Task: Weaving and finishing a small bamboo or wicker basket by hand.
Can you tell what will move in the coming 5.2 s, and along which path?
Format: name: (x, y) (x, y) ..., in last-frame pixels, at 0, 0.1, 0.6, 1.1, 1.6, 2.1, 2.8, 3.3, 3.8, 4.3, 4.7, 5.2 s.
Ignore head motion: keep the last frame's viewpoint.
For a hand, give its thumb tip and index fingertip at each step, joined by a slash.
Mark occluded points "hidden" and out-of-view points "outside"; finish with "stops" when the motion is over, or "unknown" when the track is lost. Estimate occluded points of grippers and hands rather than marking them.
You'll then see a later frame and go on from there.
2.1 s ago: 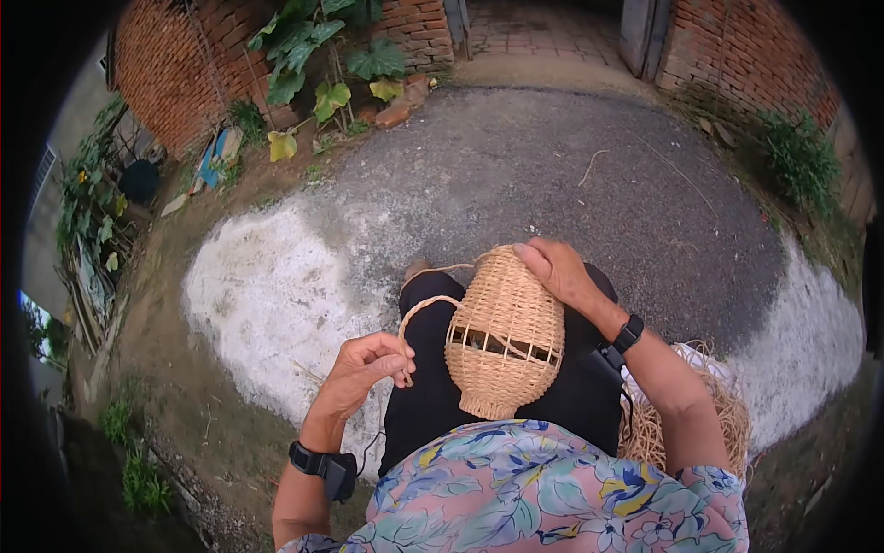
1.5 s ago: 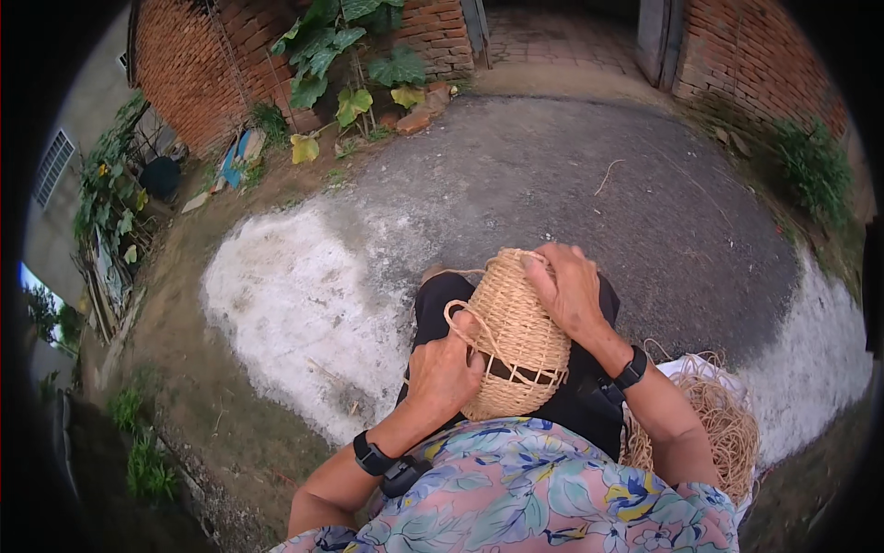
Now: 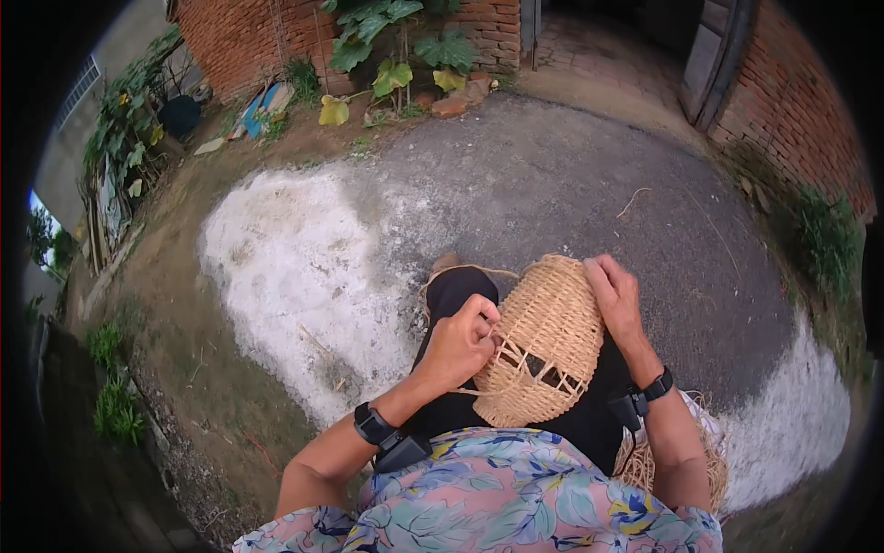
twisted wicker weaving strand: (489, 339) (515, 350) (425, 316) (457, 334) (435, 332) (486, 351) (517, 360) (472, 345) (468, 315) (424, 297) (486, 306) (459, 321)
left hand: (493, 337)/(489, 320) (516, 351)/(513, 331) (415, 295)/(413, 283) (444, 336)/(445, 326) (396, 326)/(394, 325) (471, 354)/(472, 348) (516, 361)/(521, 344) (487, 341)/(482, 333) (464, 343)/(457, 350) (424, 315)/(435, 315) (492, 353)/(489, 356) (486, 355)/(482, 360)
right hand: (583, 264)/(583, 270) (565, 263)/(569, 267) (542, 269)/(549, 266) (549, 268)/(553, 267) (551, 268)/(555, 266) (548, 268)/(550, 266) (546, 269)/(550, 267) (549, 271)/(551, 267) (550, 271)/(552, 267) (567, 274)/(569, 268) (573, 278)/(574, 269) (576, 288)/(582, 274)

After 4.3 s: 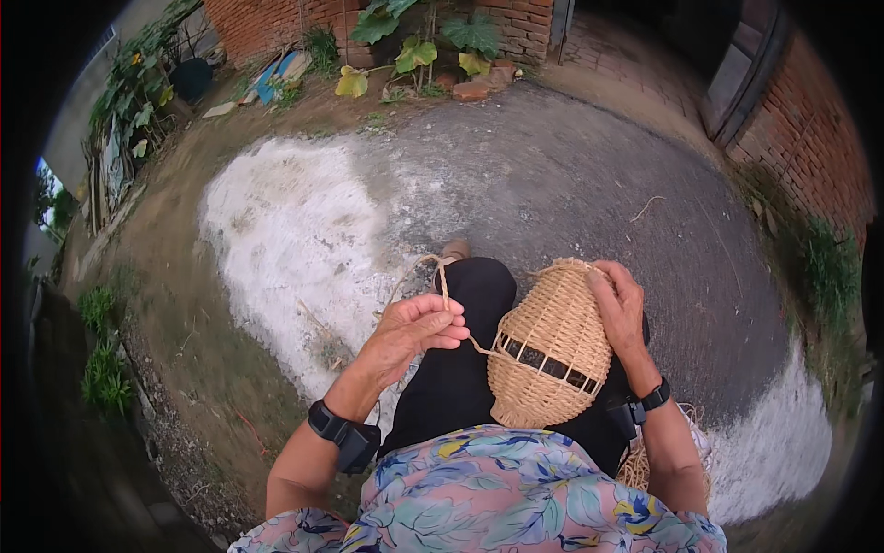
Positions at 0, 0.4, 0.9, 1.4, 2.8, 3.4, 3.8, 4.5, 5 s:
twisted wicker weaving strand: (443, 288) (506, 302) (475, 315) (482, 340) (473, 361) (483, 345) (486, 358) (463, 313) (456, 347)
left hand: (442, 306)/(453, 307) (508, 351)/(503, 353) (500, 352)/(494, 357) (529, 374)/(515, 381) (493, 336)/(493, 336) (505, 348)/(505, 342) (533, 362)/(539, 333) (437, 296)/(429, 284) (420, 329)/(411, 313)
right hand: (591, 278)/(591, 272) (598, 283)/(599, 274) (603, 295)/(608, 281) (578, 278)/(587, 266) (579, 268)/(587, 254) (585, 285)/(589, 267) (590, 271)/(592, 262) (580, 269)/(581, 265) (574, 270)/(576, 265)

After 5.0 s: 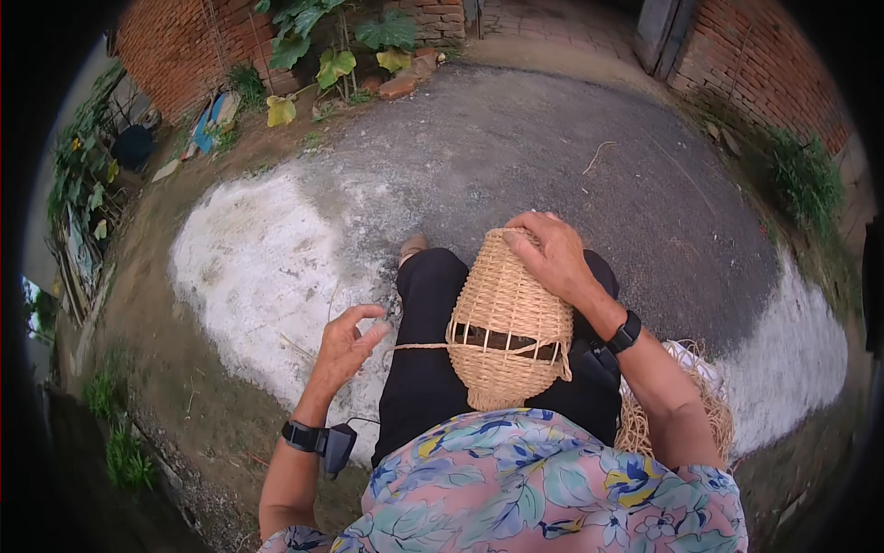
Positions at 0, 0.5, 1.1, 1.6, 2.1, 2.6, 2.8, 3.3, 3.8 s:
twisted wicker weaving strand: (417, 346) (396, 349) (410, 362) (443, 359) (412, 318) (384, 329) (310, 314) (387, 316) (487, 335)
left hand: (376, 337)/(365, 324) (345, 341)/(344, 356) (387, 360)/(375, 362) (453, 331)/(448, 341) (386, 304)/(410, 273) (346, 304)/(356, 289) (242, 290)/(242, 265) (385, 324)/(392, 320) (476, 361)/(460, 364)
right hand: (507, 239)/(511, 232) (496, 245)/(501, 234) (517, 246)/(521, 231) (544, 264)/(543, 239) (532, 256)/(532, 236) stops

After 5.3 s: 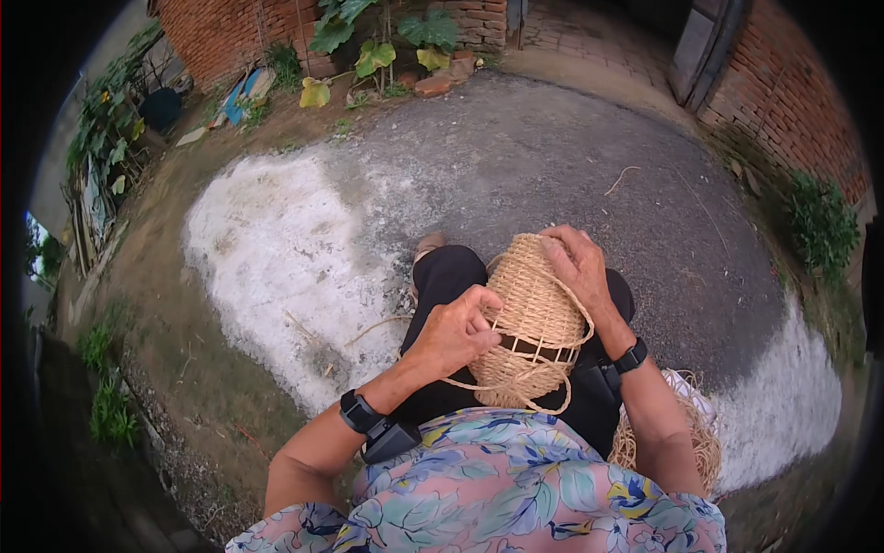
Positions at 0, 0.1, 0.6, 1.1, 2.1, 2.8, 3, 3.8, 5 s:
twisted wicker weaving strand: (514, 340) (503, 336) (433, 301) (373, 298) (423, 293) (438, 341) (456, 391) (480, 380) (432, 331)
left hand: (493, 337)/(495, 308) (483, 335)/(481, 308) (398, 298)/(398, 281) (315, 295)/(318, 297) (431, 311)/(435, 313) (479, 326)/(471, 333) (498, 343)/(493, 351) (479, 335)/(474, 335) (388, 322)/(385, 294)
right hand: (547, 243)/(547, 240) (546, 243)/(546, 240) (547, 247)/(547, 240) (540, 247)/(541, 240) (556, 254)/(555, 243) (573, 256)/(572, 246) (560, 249)/(559, 246) (560, 251)/(561, 247) (555, 246)/(554, 247)

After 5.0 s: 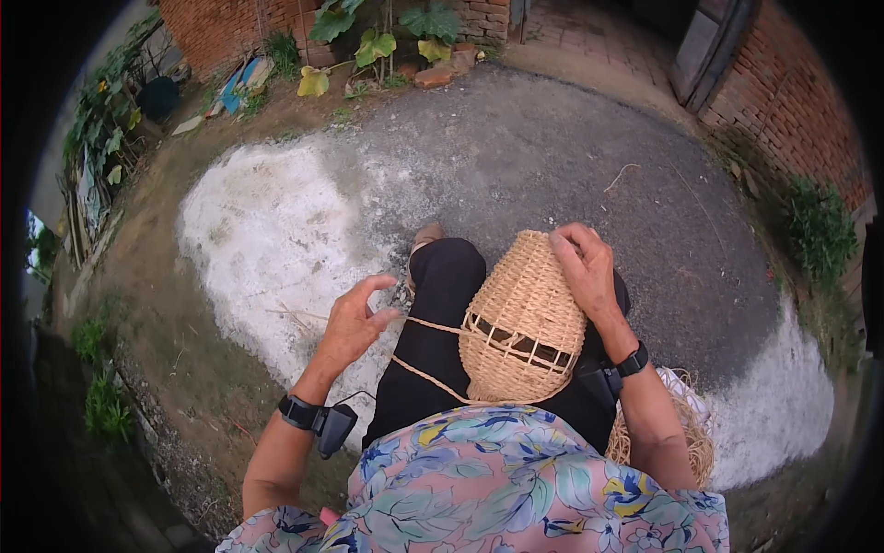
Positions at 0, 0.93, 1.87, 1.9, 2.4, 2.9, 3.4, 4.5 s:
twisted wicker weaving strand: (428, 325) (466, 329) (435, 319) (442, 323) (450, 295) (447, 323) (444, 359) (437, 308)
left hand: (383, 316)/(381, 287) (467, 334)/(478, 317) (443, 306)/(443, 311) (450, 312)/(450, 318) (469, 320)/(467, 324) (467, 319)/(461, 326) (472, 321)/(470, 325) (418, 305)/(423, 286)

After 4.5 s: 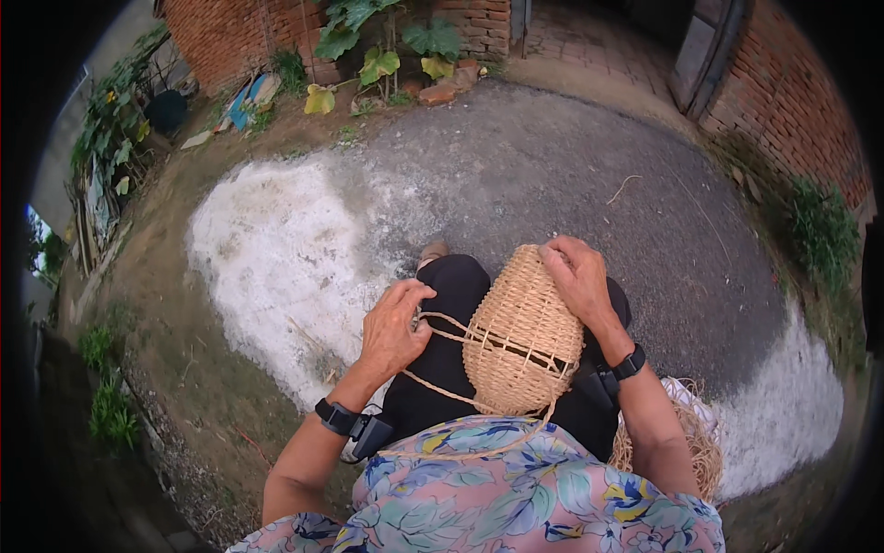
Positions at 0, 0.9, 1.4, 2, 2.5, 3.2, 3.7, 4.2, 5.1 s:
twisted wicker weaving strand: (442, 322) (460, 345) (377, 346) (422, 295) (435, 317) (470, 330) (494, 352) (509, 352) (364, 317)
left hand: (424, 320)/(428, 301) (453, 347)/(456, 333) (299, 317)/(306, 319) (417, 307)/(424, 306) (476, 337)/(471, 342) (447, 315)/(449, 318) (480, 336)/(474, 340) (490, 341)/(484, 350) (341, 271)/(349, 271)
right hand: (543, 252)/(546, 254) (548, 253)/(549, 252) (552, 254)/(552, 254) (560, 259)/(560, 258) (558, 264)/(559, 258) (564, 258)/(562, 260) (566, 262)/(564, 261) (544, 256)/(545, 256) (556, 260)/(554, 258)

